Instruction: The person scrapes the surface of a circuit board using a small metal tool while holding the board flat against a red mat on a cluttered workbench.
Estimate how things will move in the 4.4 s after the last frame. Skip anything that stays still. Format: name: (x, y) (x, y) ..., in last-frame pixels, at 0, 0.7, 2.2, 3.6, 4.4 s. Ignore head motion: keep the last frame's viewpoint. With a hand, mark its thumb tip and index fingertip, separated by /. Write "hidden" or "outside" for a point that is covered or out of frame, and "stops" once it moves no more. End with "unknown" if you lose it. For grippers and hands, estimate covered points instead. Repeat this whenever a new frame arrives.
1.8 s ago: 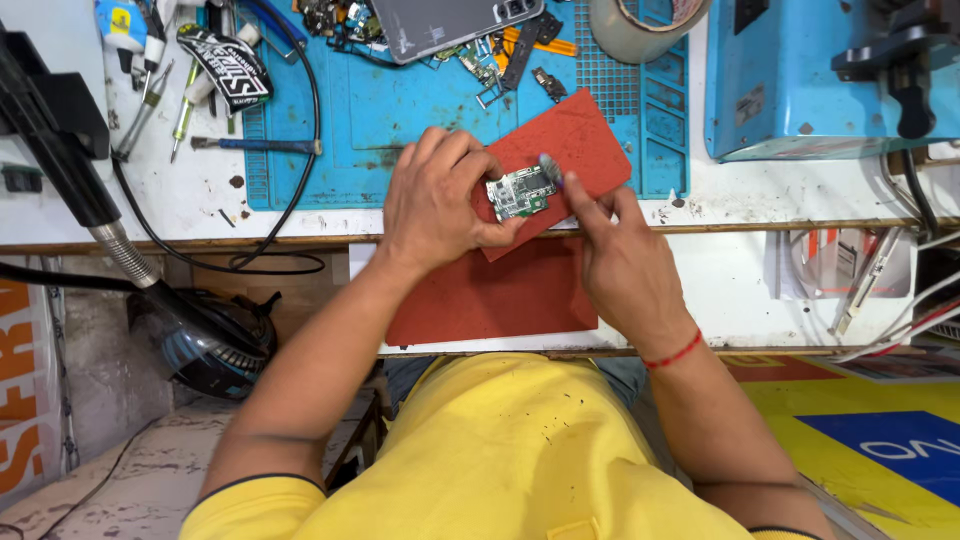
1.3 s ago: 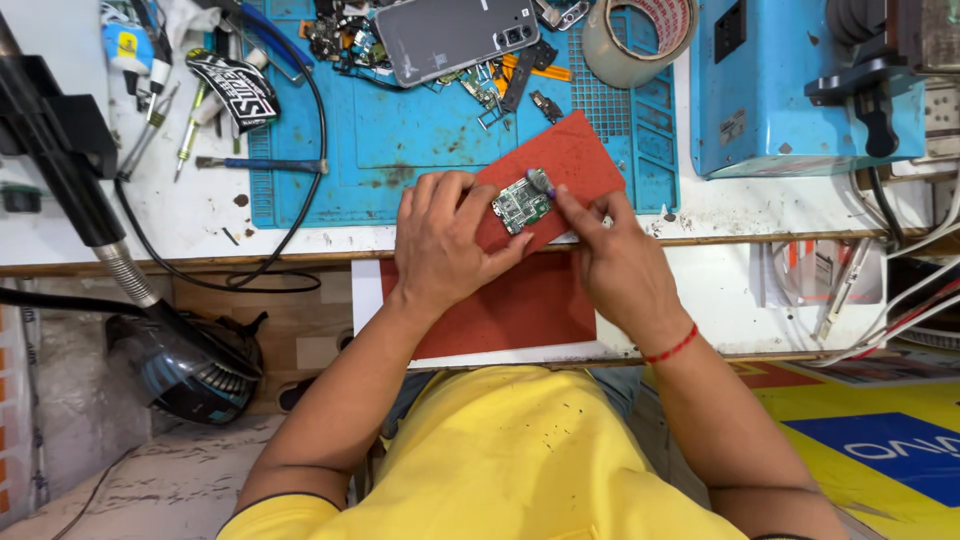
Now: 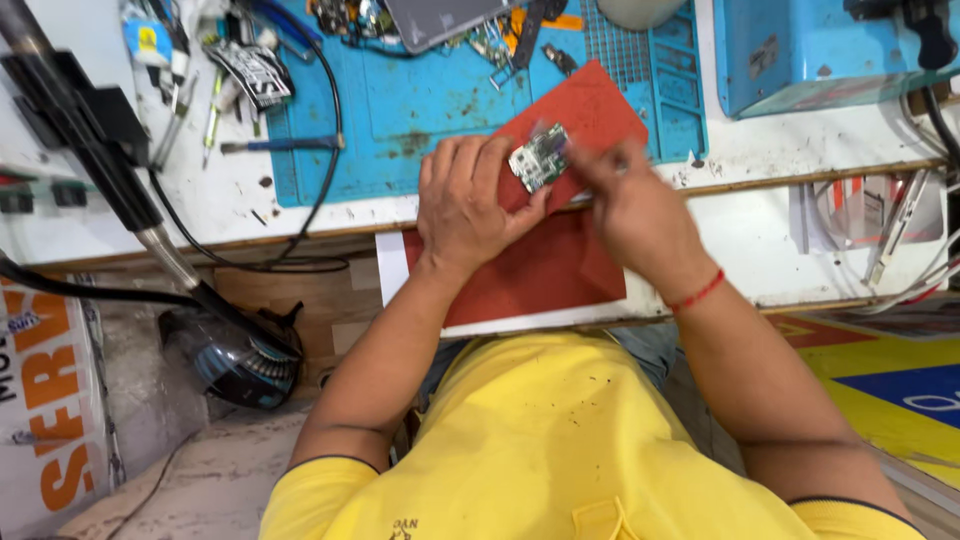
purple toothbrush: (569, 152) (545, 192) (552, 156) (546, 187) (532, 189)
right hand: (594, 199)/(561, 155) (585, 221)/(553, 180) (594, 207)/(559, 166) (598, 231)/(555, 184) (572, 224)/(539, 185)

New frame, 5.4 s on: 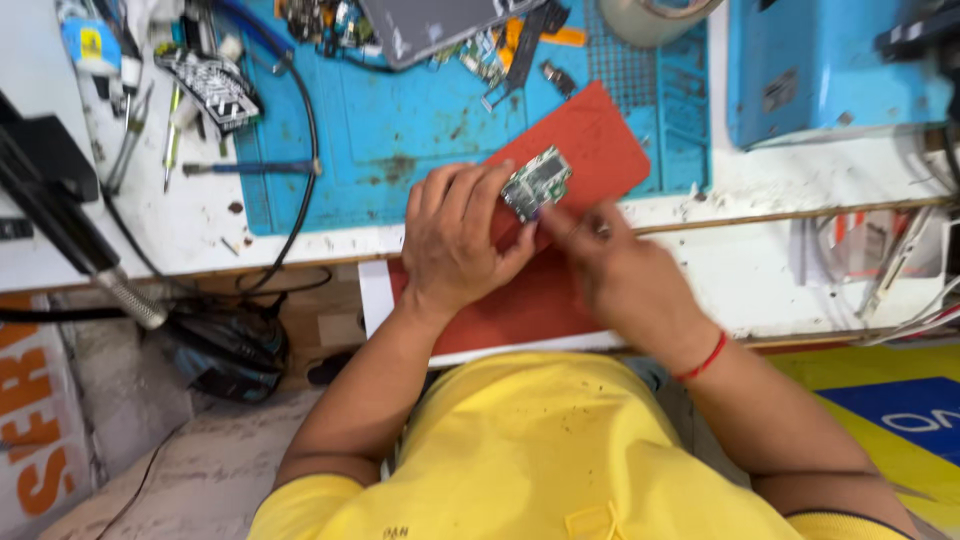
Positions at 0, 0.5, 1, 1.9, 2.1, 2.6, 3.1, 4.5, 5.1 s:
purple toothbrush: (542, 212) (555, 190) (538, 190) (541, 203) (537, 218) (535, 214) (535, 211) (546, 190) (530, 202)
right hand: (582, 251)/(552, 202) (593, 231)/(557, 183) (597, 234)/(555, 190) (592, 239)/(549, 200) (587, 247)/(542, 203) (572, 238)/(537, 202) (576, 249)/(537, 202) (575, 231)/(544, 184) (566, 238)/(535, 195)

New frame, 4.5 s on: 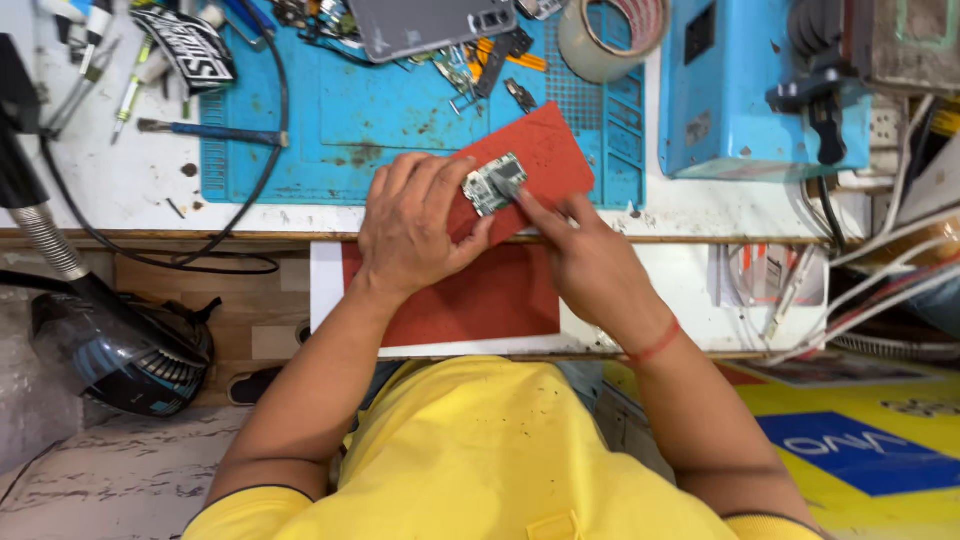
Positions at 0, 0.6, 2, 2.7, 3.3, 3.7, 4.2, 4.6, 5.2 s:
purple toothbrush: (518, 192) (502, 202) (464, 207) (457, 201) (468, 195) (451, 176) (451, 176) (475, 207) (459, 189)
left hand: (483, 217)/(470, 155) (484, 212)/(473, 152) (432, 229)/(437, 215) (425, 232)/(444, 205) (427, 219)/(449, 189) (427, 225)/(448, 198) (431, 224)/(449, 196) (442, 228)/(456, 203) (433, 225)/(451, 199)
right hand: (542, 232)/(516, 186) (533, 238)/(507, 195) (516, 192)/(513, 141) (531, 177)/(521, 140) (532, 180)/(514, 146) (530, 183)/(523, 142) (523, 197)/(518, 143) stops

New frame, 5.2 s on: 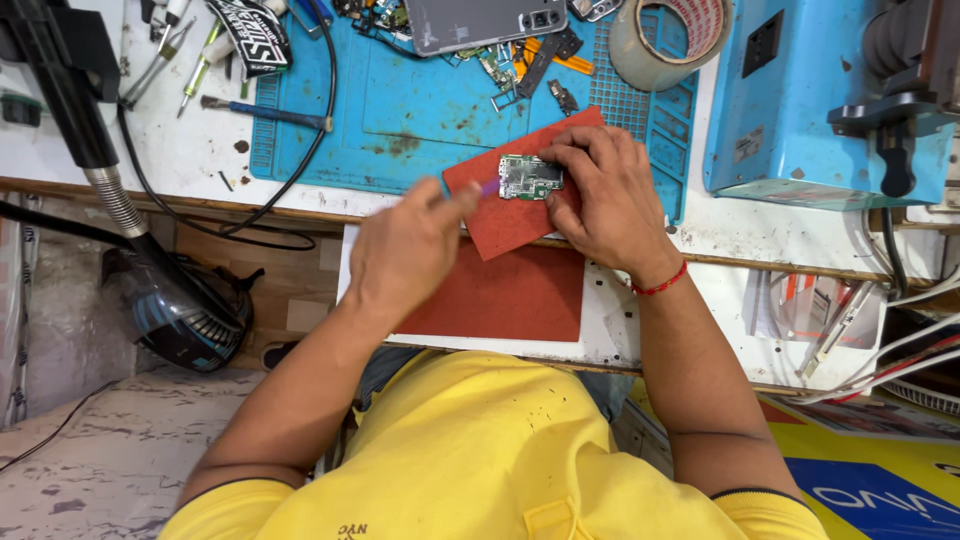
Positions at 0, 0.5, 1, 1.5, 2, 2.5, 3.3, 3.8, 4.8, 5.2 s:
purple toothbrush: (486, 191) (482, 188) (464, 175) (495, 203) (490, 203) (491, 212) (486, 208) stops
left hand: (457, 222)/(478, 199) (456, 224)/(478, 201) (442, 207)/(458, 189) (456, 225)/(482, 204) (454, 228)/(480, 206) (455, 232)/(477, 205) (450, 237)/(468, 211) (456, 224)/(470, 204) stops
right hand: (553, 202)/(545, 157) (552, 202)/(544, 157) (546, 205)/(540, 155) (548, 203)/(543, 156) (544, 205)/(538, 156) (556, 189)/(549, 154) (558, 184)/(549, 153) stops

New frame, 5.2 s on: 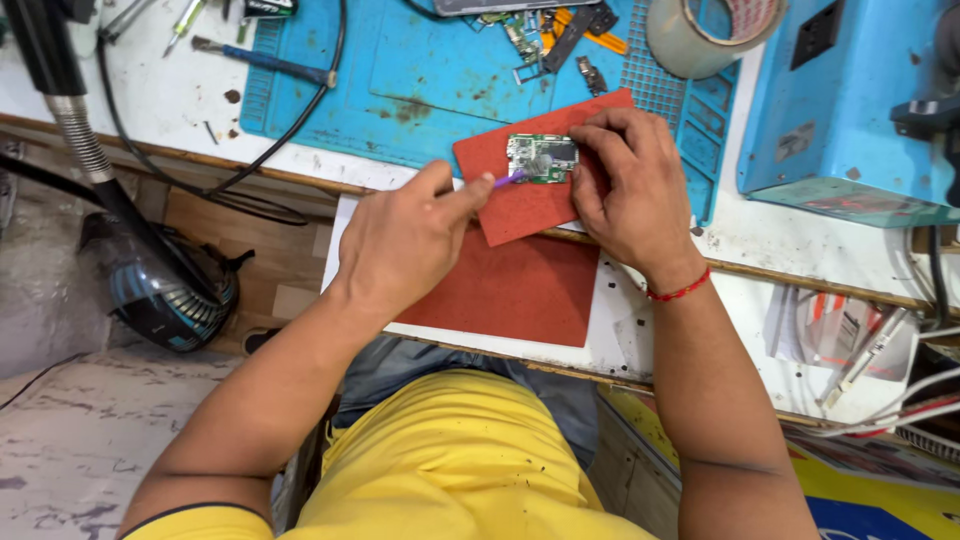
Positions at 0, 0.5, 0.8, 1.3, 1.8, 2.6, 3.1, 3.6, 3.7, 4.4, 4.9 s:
purple toothbrush: (502, 181) (501, 190) (489, 160) (497, 165) (501, 171) (556, 215) (597, 227) (588, 199) (578, 217) (572, 207) (558, 208)
small green circuit board: (542, 158) (542, 160) (545, 161) (546, 161) (546, 167) (548, 163) (559, 170) (557, 167) (557, 180) (556, 171) (548, 169)
left hand: (466, 204)/(488, 180) (464, 219)/(489, 194) (458, 204)/(482, 183) (461, 211)/(486, 185) (460, 220)/(487, 191) (537, 247)/(557, 236) (551, 207)/(531, 149) (554, 220)/(523, 167) (554, 220)/(524, 164) (555, 218)/(516, 149) (543, 217)/(513, 143)
right hand: (580, 169)/(575, 135) (579, 171)/(577, 139) (578, 171)/(576, 138) (581, 176)/(578, 140) (577, 176)/(575, 141) (523, 258)/(519, 220) (612, 270)/(606, 217) (594, 243)/(575, 177) (605, 240)/(582, 169) (608, 251)/(582, 202) (601, 248)/(571, 203)

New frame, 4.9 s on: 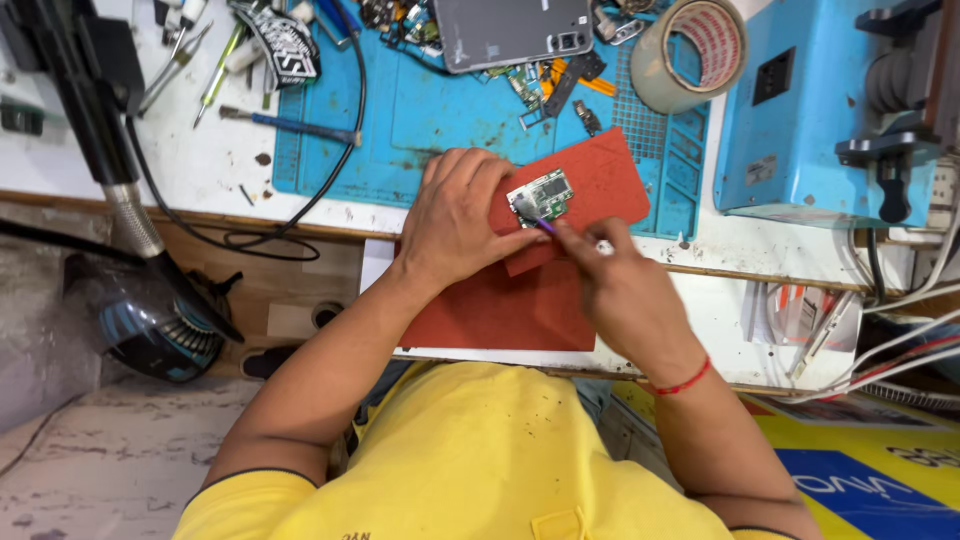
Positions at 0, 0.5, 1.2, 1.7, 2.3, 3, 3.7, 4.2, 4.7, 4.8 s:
purple toothbrush: (549, 228) (544, 217) (546, 217) (566, 204) (549, 213) (545, 220) (562, 206) (544, 202) (548, 218) (554, 211)
left hand: (538, 239)/(508, 177) (522, 235)/(507, 189) (524, 237)/(512, 176) (527, 237)/(513, 188) (530, 237)/(517, 188) (530, 233)/(517, 178) (565, 334)/(551, 292) (558, 532)/(560, 454) (595, 437)/(585, 364) (591, 410)/(577, 341)
right hand: (589, 260)/(560, 222) (588, 259)/(553, 210) (568, 260)/(547, 216) (596, 255)/(561, 207) (595, 259)/(561, 211) (589, 249)/(559, 204) (583, 251)/(561, 205) (559, 250)/(546, 207) (566, 256)/(554, 213) (568, 253)/(554, 211)

